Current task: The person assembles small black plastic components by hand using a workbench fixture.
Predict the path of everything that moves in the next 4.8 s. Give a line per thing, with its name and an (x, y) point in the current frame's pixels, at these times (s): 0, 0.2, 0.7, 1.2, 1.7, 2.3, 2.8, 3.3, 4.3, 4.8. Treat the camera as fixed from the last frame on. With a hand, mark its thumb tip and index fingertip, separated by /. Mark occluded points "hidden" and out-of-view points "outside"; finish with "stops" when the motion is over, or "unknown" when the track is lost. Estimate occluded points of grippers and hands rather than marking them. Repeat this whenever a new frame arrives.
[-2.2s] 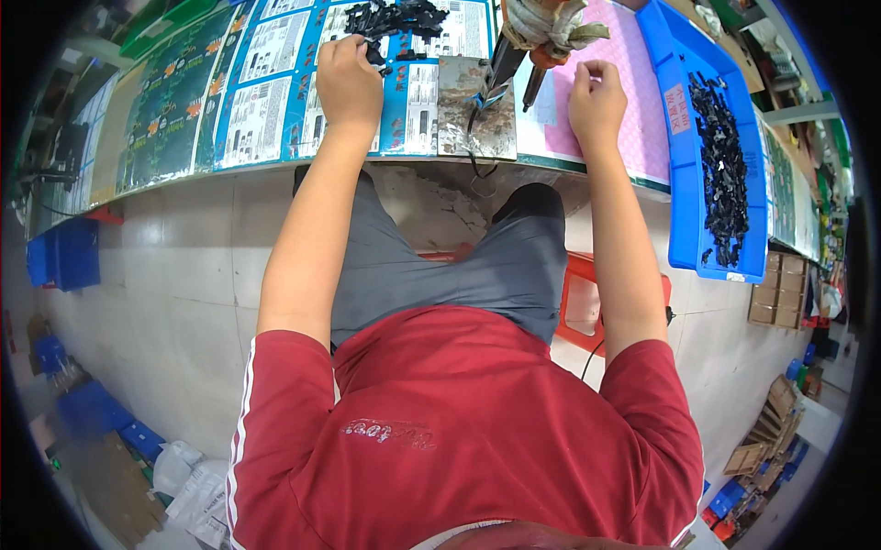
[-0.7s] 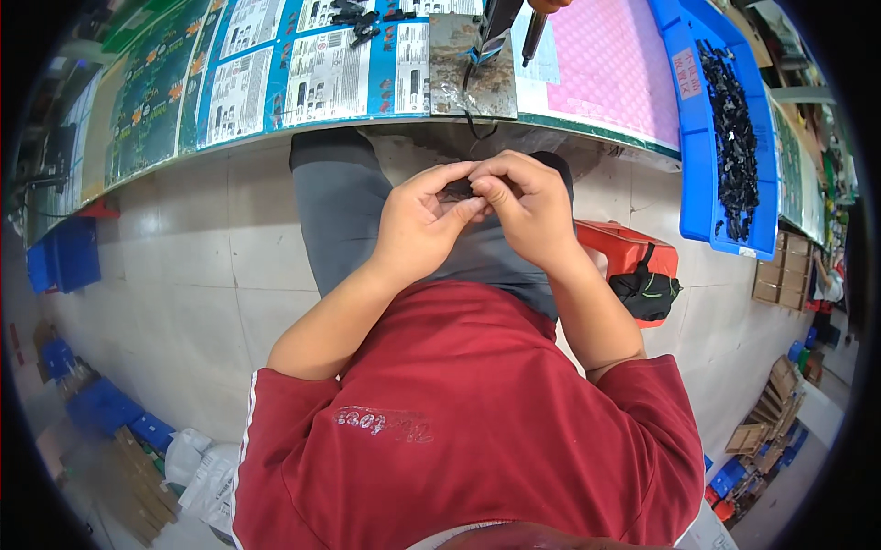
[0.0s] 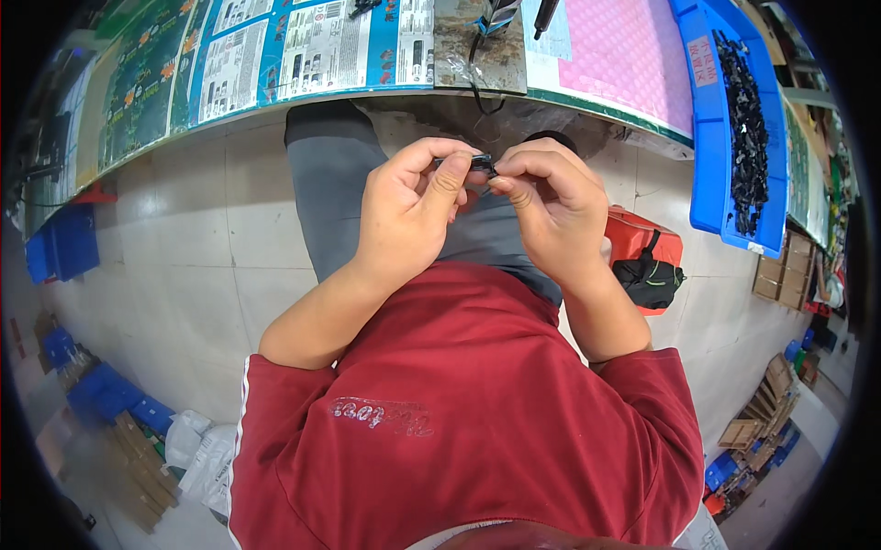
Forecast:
black plastic component: (478, 162) (486, 166) (492, 171) (484, 159) (480, 152) (491, 162) (489, 159) (492, 158) (497, 166) (498, 170)
small dark insert piece: hidden hidden hidden hidden hidden hidden (499, 178) (523, 171) hidden hidden
left hand: (468, 156)/(479, 155) (480, 161)/(486, 162) (489, 171)/(492, 170) (498, 169)/(497, 152) (482, 160)/(489, 146) (490, 173)/(500, 154) (490, 173)/(497, 153) (490, 173)/(497, 150) (495, 177)/(500, 162) (496, 181)/(502, 163)
right hand: (500, 174)/(504, 168) (505, 174)/(508, 168) (514, 177)/(515, 174) (513, 179)/(514, 176) (497, 176)/(503, 166) (517, 171)/(526, 167) (500, 182)/(515, 170) (520, 177)/(534, 170) (536, 182)/(527, 169) (537, 181)/(524, 174)

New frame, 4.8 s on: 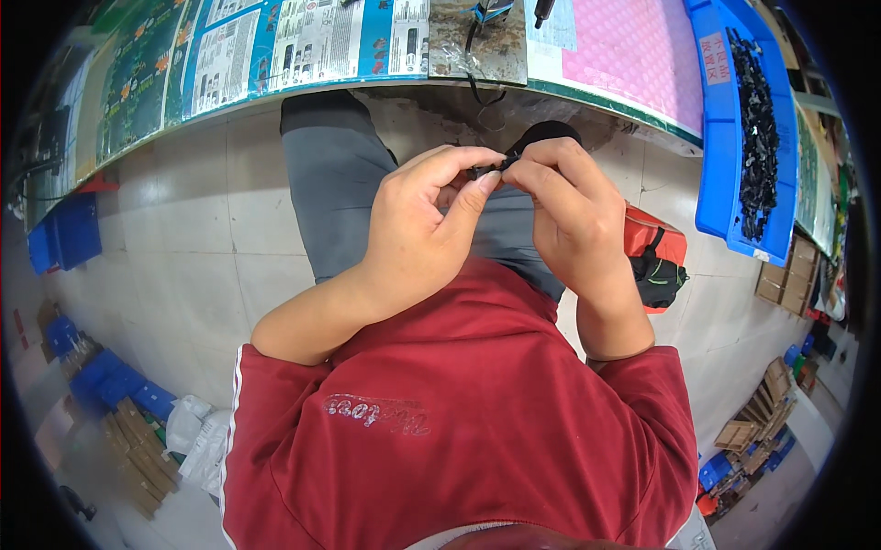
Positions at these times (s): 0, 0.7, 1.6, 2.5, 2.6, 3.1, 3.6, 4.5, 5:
black plastic component: (493, 166) (501, 125) (504, 132) (515, 55) (517, 51) (520, 38) (522, 33) stops
left hand: (490, 178)/(497, 159) (491, 143)/(497, 127) (495, 137)/(499, 113) (514, 59)/(507, 44) (515, 55)/(507, 41) (514, 46)/(502, 33) (517, 42)/(503, 28) stops
right hand: (534, 178)/(519, 171) (516, 130)/(513, 121) (534, 130)/(520, 125) (547, 55)/(534, 54) (548, 50)/(536, 49) (553, 38)/(541, 38) (557, 36)/(544, 36) stops

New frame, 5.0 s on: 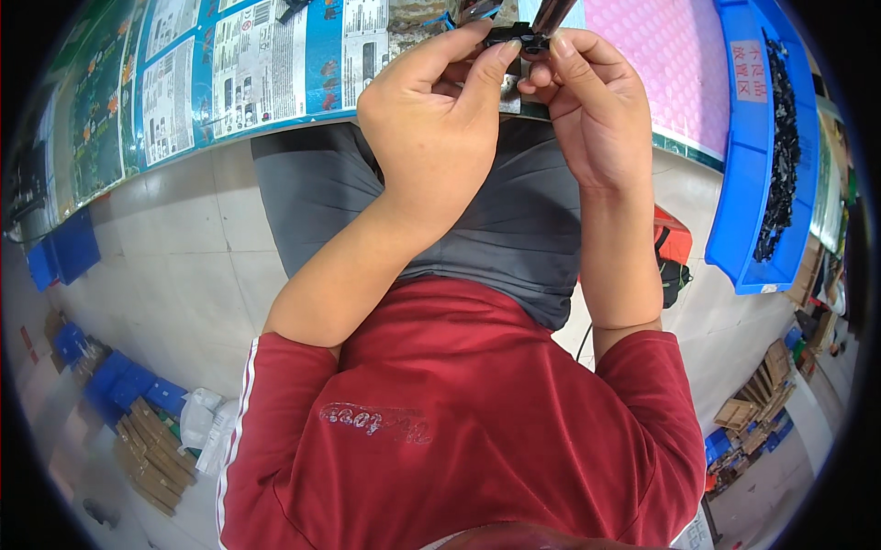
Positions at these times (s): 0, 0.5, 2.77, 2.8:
black plastic component: (516, 37) (518, 37) (489, 234) (486, 233)
left hand: (511, 51)/(492, 30) (516, 52)/(492, 25) (469, 246)/(468, 223) (465, 245)/(465, 227)
right hand: (569, 45)/(548, 38) (574, 46)/(551, 39) (519, 238)/(502, 207) (520, 242)/(501, 209)

